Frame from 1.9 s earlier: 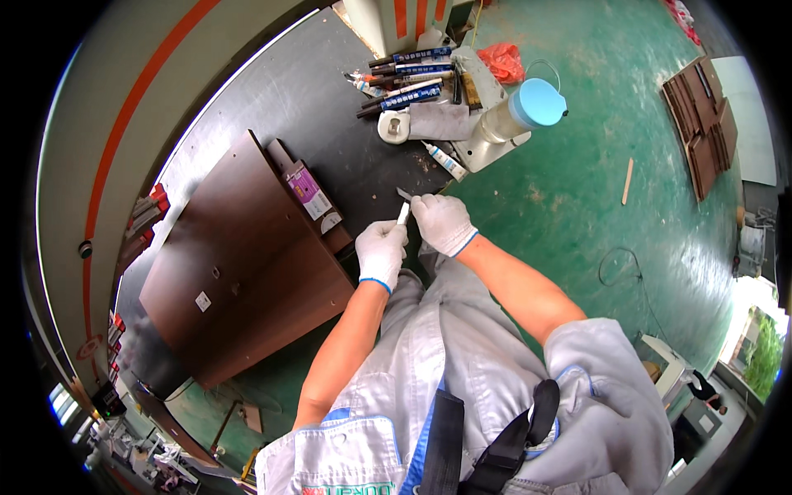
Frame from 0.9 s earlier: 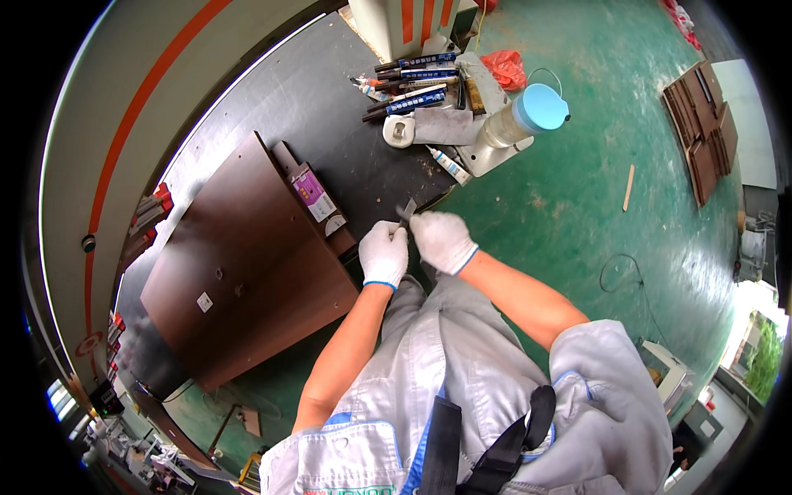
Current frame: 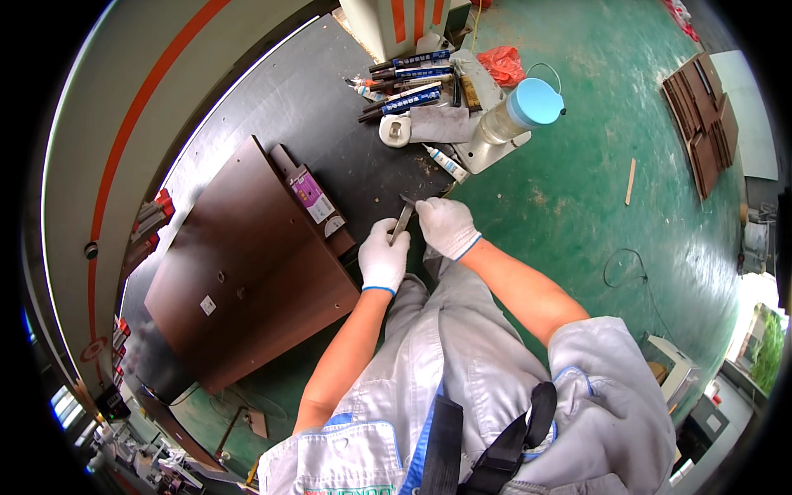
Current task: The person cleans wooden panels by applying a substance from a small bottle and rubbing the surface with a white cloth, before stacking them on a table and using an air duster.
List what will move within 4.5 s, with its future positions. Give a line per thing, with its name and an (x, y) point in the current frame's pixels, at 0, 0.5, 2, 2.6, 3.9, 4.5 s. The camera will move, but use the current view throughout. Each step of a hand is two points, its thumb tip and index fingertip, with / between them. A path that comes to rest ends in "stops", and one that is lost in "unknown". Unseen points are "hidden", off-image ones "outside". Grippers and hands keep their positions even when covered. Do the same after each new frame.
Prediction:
small brown filler stick: (408, 200) hidden (395, 219) (396, 200) (396, 215) hidden
right hand: (423, 212)/(426, 212) (423, 215)/(423, 211) (410, 239)/(412, 232) (405, 222)/(408, 217) (407, 228)/(412, 225) (413, 226)/(414, 225)

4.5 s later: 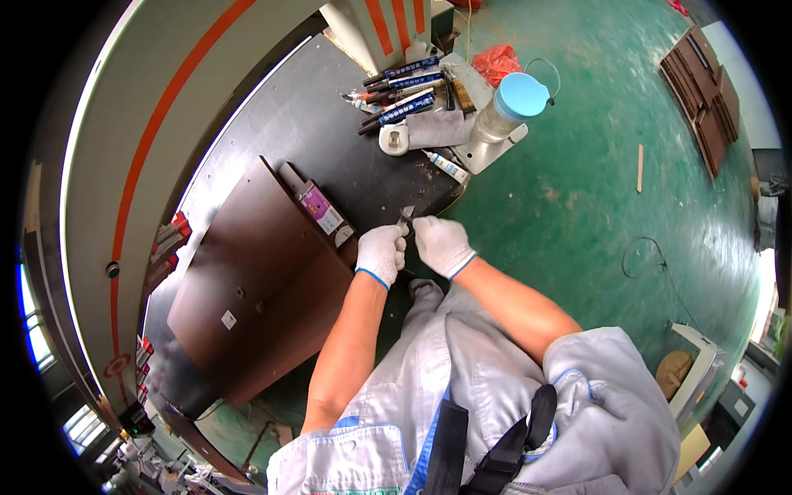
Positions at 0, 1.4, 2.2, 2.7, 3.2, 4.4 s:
flat metal scraper blade: (405, 217) (407, 220) (392, 258) (286, 407) (256, 443) (286, 358)
left hand: (400, 228)/(406, 232) (400, 237)/(407, 238) (393, 278)/(401, 280) (298, 412)/(305, 409) (261, 449)/(264, 445) (227, 398)/(235, 400)
right hand: (421, 231)/(422, 229) (437, 213)/(441, 211) (436, 225)/(437, 233) (230, 340)/(243, 344) (240, 437)/(250, 438) (294, 374)/(306, 370)

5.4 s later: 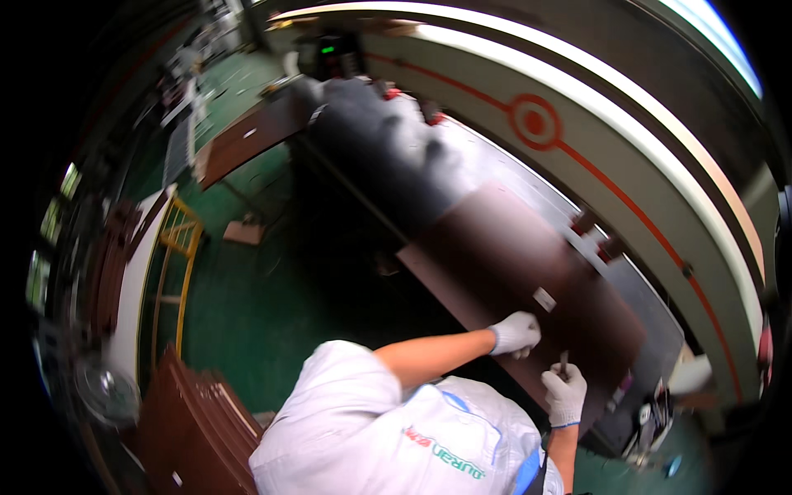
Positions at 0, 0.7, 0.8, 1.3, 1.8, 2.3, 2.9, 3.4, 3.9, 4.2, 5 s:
flat metal scraper blade: (563, 363) (249, 241) (223, 228) (166, 204) (158, 193) (174, 168) (176, 168) (179, 163) (182, 164) (233, 184) (239, 187)
small brown filler stick: hidden hidden (207, 256) (159, 221) (159, 202) (174, 172) (177, 169) (181, 165) (184, 166) (195, 167) (221, 171)
left hand: (534, 338)/(532, 341) (238, 274)/(247, 269) (202, 261)/(209, 254) (159, 222)/(161, 219) (161, 202)/(161, 199) (170, 172)/(177, 174) (174, 170)/(180, 169) (177, 165)/(184, 165) (182, 164)/(188, 165) (217, 170)/(220, 169) (222, 172)/(223, 169)
right hand: (545, 374)/(550, 372) (238, 265)/(240, 259) (224, 235)/(227, 236) (172, 203)/(167, 200) (162, 193)/(160, 188) (176, 172)/(175, 164) (175, 176)/(176, 164) (178, 168)/(178, 162) (182, 169)/(182, 164) (232, 183)/(231, 188) (238, 185)/(239, 193)

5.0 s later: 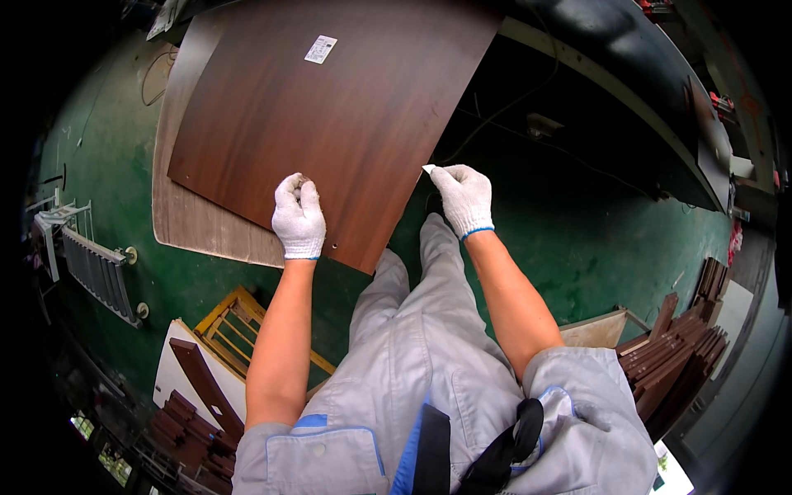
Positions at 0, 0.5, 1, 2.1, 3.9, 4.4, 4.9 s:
flat metal scraper blade: (429, 170) (424, 180) (425, 181) (430, 179) (427, 170) (421, 177) (424, 187)
right hand: (435, 169)/(439, 180) (426, 179)/(436, 192) (430, 180)/(438, 190) (436, 180)/(437, 190) (434, 174)/(434, 168) (426, 180)/(429, 175) (411, 202)/(437, 205)

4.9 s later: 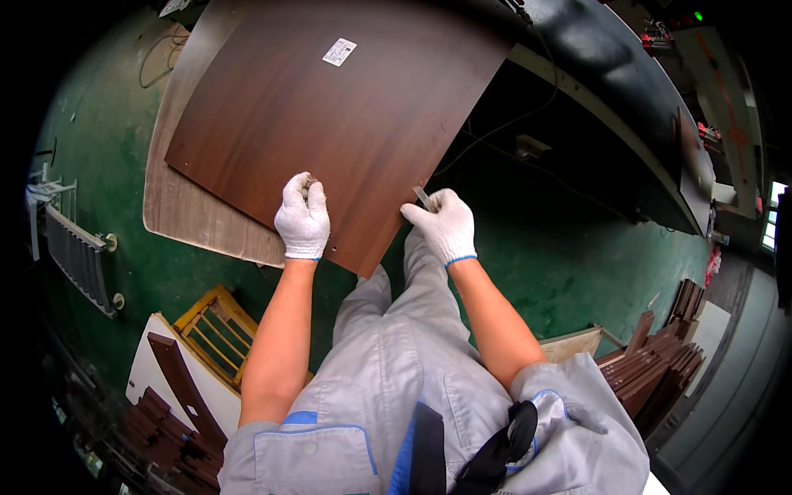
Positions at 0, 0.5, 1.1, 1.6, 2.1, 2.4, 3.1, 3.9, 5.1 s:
right hand: (410, 211)/(434, 216) (418, 182)/(435, 189) (414, 183)/(422, 194) (419, 180)/(419, 190) (427, 168)/(426, 184) (390, 247)/(403, 257) (427, 189)/(429, 204) stops

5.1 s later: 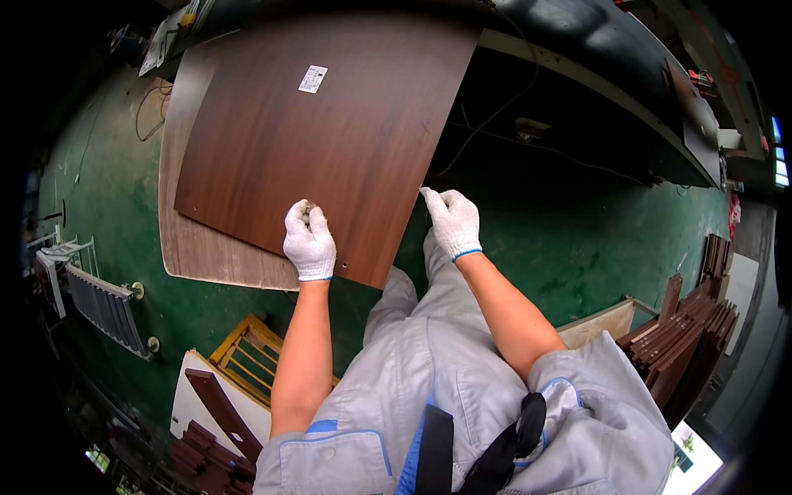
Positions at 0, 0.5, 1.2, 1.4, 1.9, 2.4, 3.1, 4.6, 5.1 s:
flat metal scraper blade: (423, 191) (418, 196) (445, 140) (438, 135) (477, 123) (459, 265) (678, 265) (725, 214) (720, 208)
small brown filler stick: (309, 209) (309, 209) (308, 208) (310, 205) (343, 223) (394, 249) (675, 245) hidden (718, 173)
left hand: (314, 209)/(304, 202) (315, 209)/(305, 202) (314, 207)/(304, 201) (317, 207)/(306, 200) (315, 204)/(305, 198) (380, 250)/(399, 244) (675, 251)/(674, 238) (714, 181)/(711, 179) (719, 177)/(717, 173)
right hand: (426, 190)/(436, 208) (421, 195)/(429, 213) (447, 141)/(445, 161) (431, 141)/(436, 157) (465, 135)/(467, 153) (462, 281)/(459, 269) (672, 264)/(669, 255) (723, 208)/(722, 212) (718, 202)/(716, 203)

